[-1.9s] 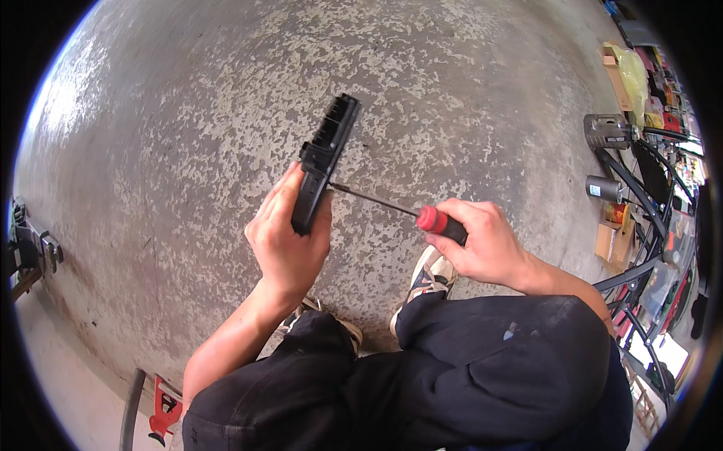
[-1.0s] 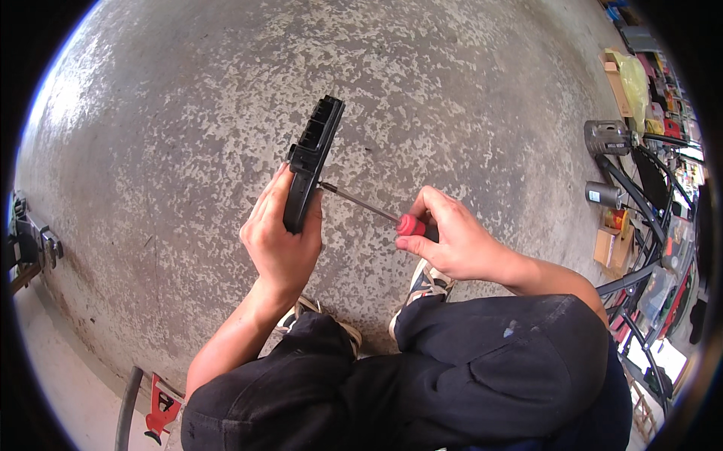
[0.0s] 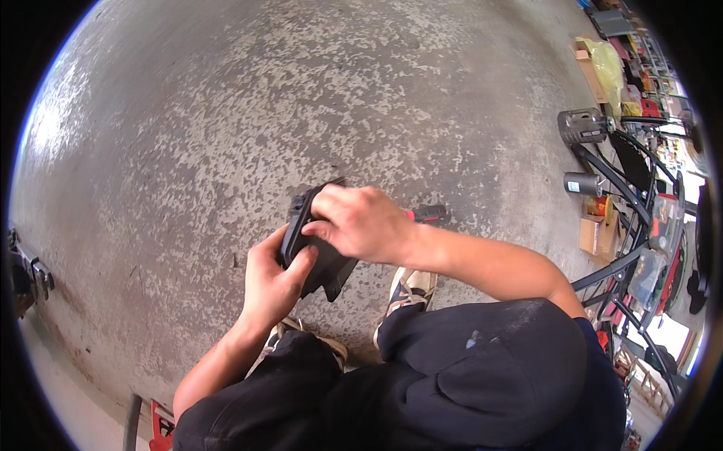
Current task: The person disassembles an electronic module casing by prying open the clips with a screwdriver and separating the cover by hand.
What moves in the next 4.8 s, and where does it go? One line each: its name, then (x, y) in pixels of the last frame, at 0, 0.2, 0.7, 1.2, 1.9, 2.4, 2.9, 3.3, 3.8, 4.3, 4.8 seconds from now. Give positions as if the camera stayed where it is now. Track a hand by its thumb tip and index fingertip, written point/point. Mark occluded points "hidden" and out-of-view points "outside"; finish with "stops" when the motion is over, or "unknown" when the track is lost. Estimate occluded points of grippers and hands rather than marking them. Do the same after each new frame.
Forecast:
black plastic electronic module: (317, 248) (309, 246) (302, 244) (311, 245) (319, 294) (282, 262) (255, 246) (256, 244) (254, 245) (260, 248) (267, 251)
red and black handled screwdriver: (410, 215) (410, 215) (410, 215) (410, 215) (388, 149) (405, 188) (359, 269) (359, 272) stops
left hand: (313, 250)/(312, 236) (312, 262)/(308, 242) (299, 258)/(288, 237) (283, 273)/(288, 241) (224, 243)/(327, 235) (202, 271)/(275, 206) (219, 297)/(246, 197) (223, 299)/(245, 200) (221, 309)/(240, 198) (223, 304)/(251, 202) (223, 301)/(259, 206)
right hand: (311, 229)/(323, 214) (314, 238)/(321, 234) (325, 232)/(329, 232) (339, 187)/(334, 201) (380, 150)/(379, 123) (422, 203)/(405, 183) (396, 274)/(358, 246) (396, 280)/(357, 251) (399, 279)/(358, 251) stops

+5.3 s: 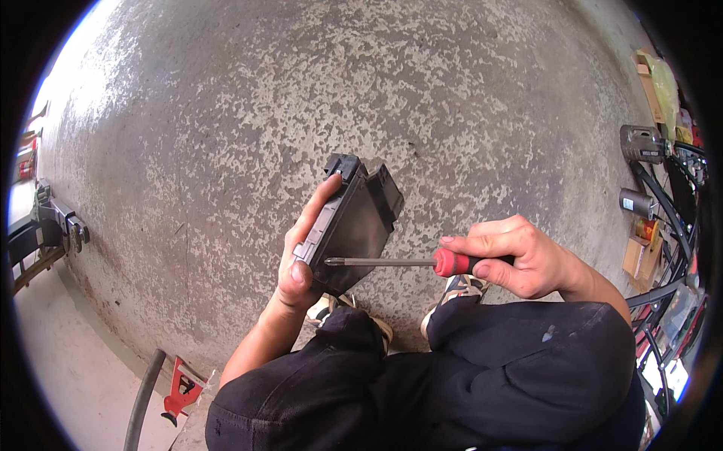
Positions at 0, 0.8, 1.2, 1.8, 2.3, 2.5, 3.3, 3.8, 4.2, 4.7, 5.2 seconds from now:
black plastic electronic module: (351, 224) (321, 236) (316, 221) (331, 246) (328, 238) (331, 243) (290, 290) (294, 294) (295, 292) (303, 293) (303, 293)
red and black handled screwdriver: (438, 263) (444, 293) (442, 273) (448, 284) (453, 276) (458, 286) (464, 345) (450, 349) (454, 348) (458, 343) (453, 341)
left hand: (303, 270)/(335, 176) (346, 300)/(329, 208) (338, 273)/(315, 195) (352, 304)/(340, 222) (333, 319)/(309, 186) (335, 332)/(322, 196) (308, 395)/(316, 248) (293, 378)/(320, 250) (274, 375)/(325, 246) (279, 371)/(333, 249) (279, 366)/(329, 248)
right hand: (476, 274)/(443, 243) (472, 302)/(443, 286) (499, 287)/(450, 257) (491, 295)/(453, 272) (529, 293)/(461, 259) (534, 284)/(465, 275) (538, 345)/(466, 324) (518, 365)/(452, 328) (537, 375)/(480, 314) (527, 369)/(482, 329) (520, 361)/(471, 333)

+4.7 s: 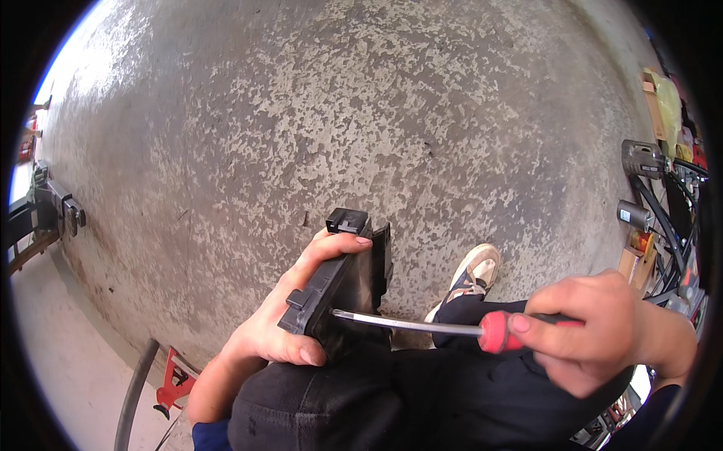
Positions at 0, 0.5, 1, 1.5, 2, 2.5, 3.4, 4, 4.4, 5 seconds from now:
black plastic electronic module: (339, 282) (337, 282) (340, 281) (342, 283) (341, 280) (340, 279) (346, 268) (344, 251) (368, 256) (396, 221)
red and black handled screwdriver: (486, 331) (481, 329) (478, 342) (489, 346) (499, 354) (495, 328) (488, 309) (491, 291) (506, 234) (458, 216)
left hand: (323, 363)/(361, 241) (323, 357)/(355, 239) (320, 369)/(354, 241) (311, 385)/(346, 236) (333, 389)/(354, 236) (330, 370)/(350, 230) (359, 356)/(360, 227) (363, 322)/(355, 210) (375, 315)/(372, 210) (434, 286)/(397, 183)
right hand: (544, 356)/(511, 316) (537, 349)/(502, 320) (533, 375)/(494, 329) (559, 367)/(507, 320) (565, 380)/(507, 333) (535, 342)/(506, 304) (500, 334)/(504, 313) (505, 307)/(484, 276) (508, 223)/(505, 216) (425, 227)/(425, 247)

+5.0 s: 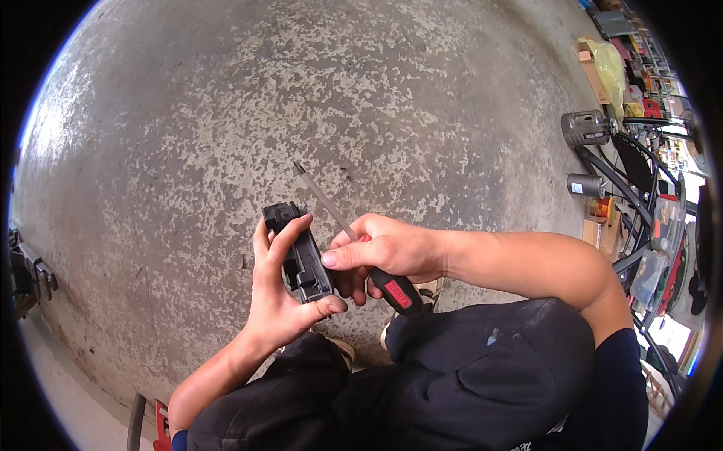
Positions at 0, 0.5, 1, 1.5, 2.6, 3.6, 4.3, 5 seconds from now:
black plastic electronic module: (300, 257) (306, 257) (317, 286) (293, 279) (275, 284) (276, 286) (290, 297) (276, 299)
red and black handled screwdriver: (358, 241) (357, 251) (356, 191) (413, 181) (402, 242) (409, 242) (402, 253) (400, 270)
left hand: (346, 313)/(301, 220) (328, 280)/(306, 215) (261, 239)/(315, 242) (207, 251)/(287, 223) (175, 320)/(268, 218) (178, 330)/(274, 220) (266, 346)/(292, 246) (265, 358)/(281, 240)
right hand: (323, 259)/(332, 277) (335, 260)/(331, 248) (341, 195)/(338, 190) (402, 208)/(399, 199) (446, 271)/(409, 221) (455, 269)/(416, 220) (454, 267)/(411, 240) (457, 291)/(411, 259)

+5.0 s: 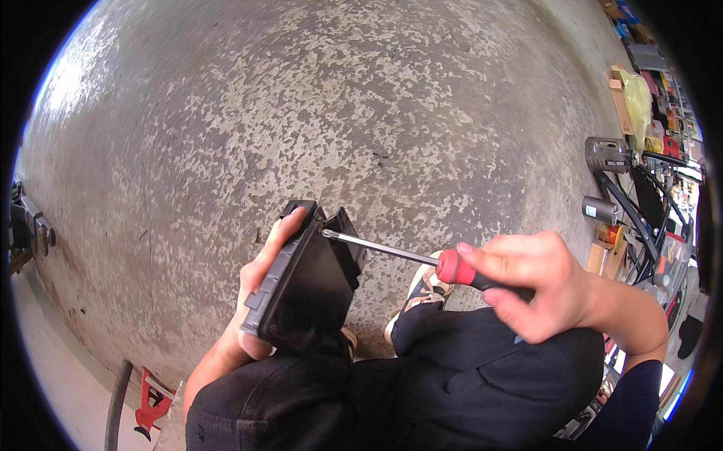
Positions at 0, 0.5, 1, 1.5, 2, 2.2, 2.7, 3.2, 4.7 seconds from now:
black plastic electronic module: (305, 280) (306, 290) (288, 310) (272, 315) (250, 315) (250, 311) (249, 312) (251, 312) (266, 311)
red and black handled screwdriver: (443, 265) (466, 293) (457, 295) (463, 306) (436, 331) (439, 336) (429, 328) (428, 325) (435, 326)
left hand: (294, 344)/(312, 217) (303, 400)/(278, 208) (286, 428)/(307, 253) (190, 330)/(264, 195) (255, 223)/(300, 255) (251, 222)/(291, 249) (238, 224)/(282, 245) (238, 225)/(283, 243) (251, 241)/(288, 238)
right hand: (494, 293)/(457, 255) (515, 304)/(470, 299) (496, 329)/(465, 283) (522, 354)/(474, 287) (499, 386)/(451, 306) (499, 393)/(453, 312) (491, 383)/(440, 304) (490, 378)/(438, 299) (510, 379)/(442, 296)

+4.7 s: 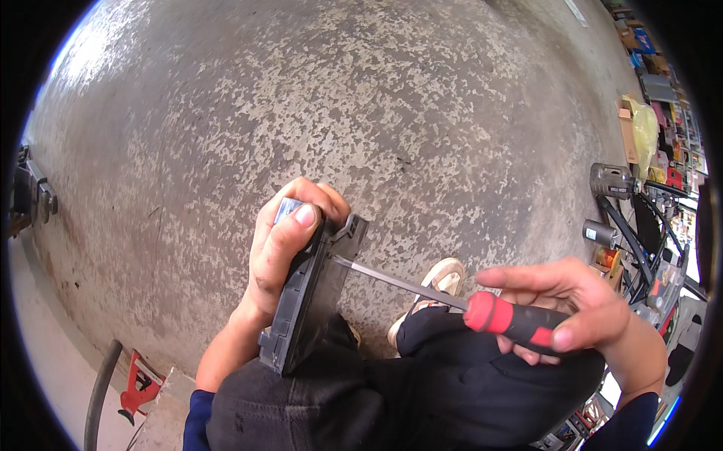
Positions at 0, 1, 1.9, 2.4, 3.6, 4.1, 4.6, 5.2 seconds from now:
black plastic electronic module: (307, 290) (307, 292) (307, 296) (323, 293) (327, 285) (334, 288) (338, 275) (349, 275)
red and black handled screwdriver: (471, 309) (465, 308) (466, 309) (471, 295) (476, 283) (477, 314) (452, 271) (448, 258)
left hand: (306, 216)/(333, 221) (302, 214)/(333, 222) (304, 217)/(328, 223) (325, 206)/(344, 220) (337, 218)/(352, 224) (362, 226)/(365, 235) (356, 200)/(364, 218) (371, 200)/(376, 224)
right hand: (535, 357)/(476, 284) (498, 346)/(471, 284) (479, 315)/(474, 338) (470, 315)/(467, 300) (475, 314)/(440, 267) (479, 337)/(418, 305) (469, 296)/(433, 246) (489, 291)/(448, 246)

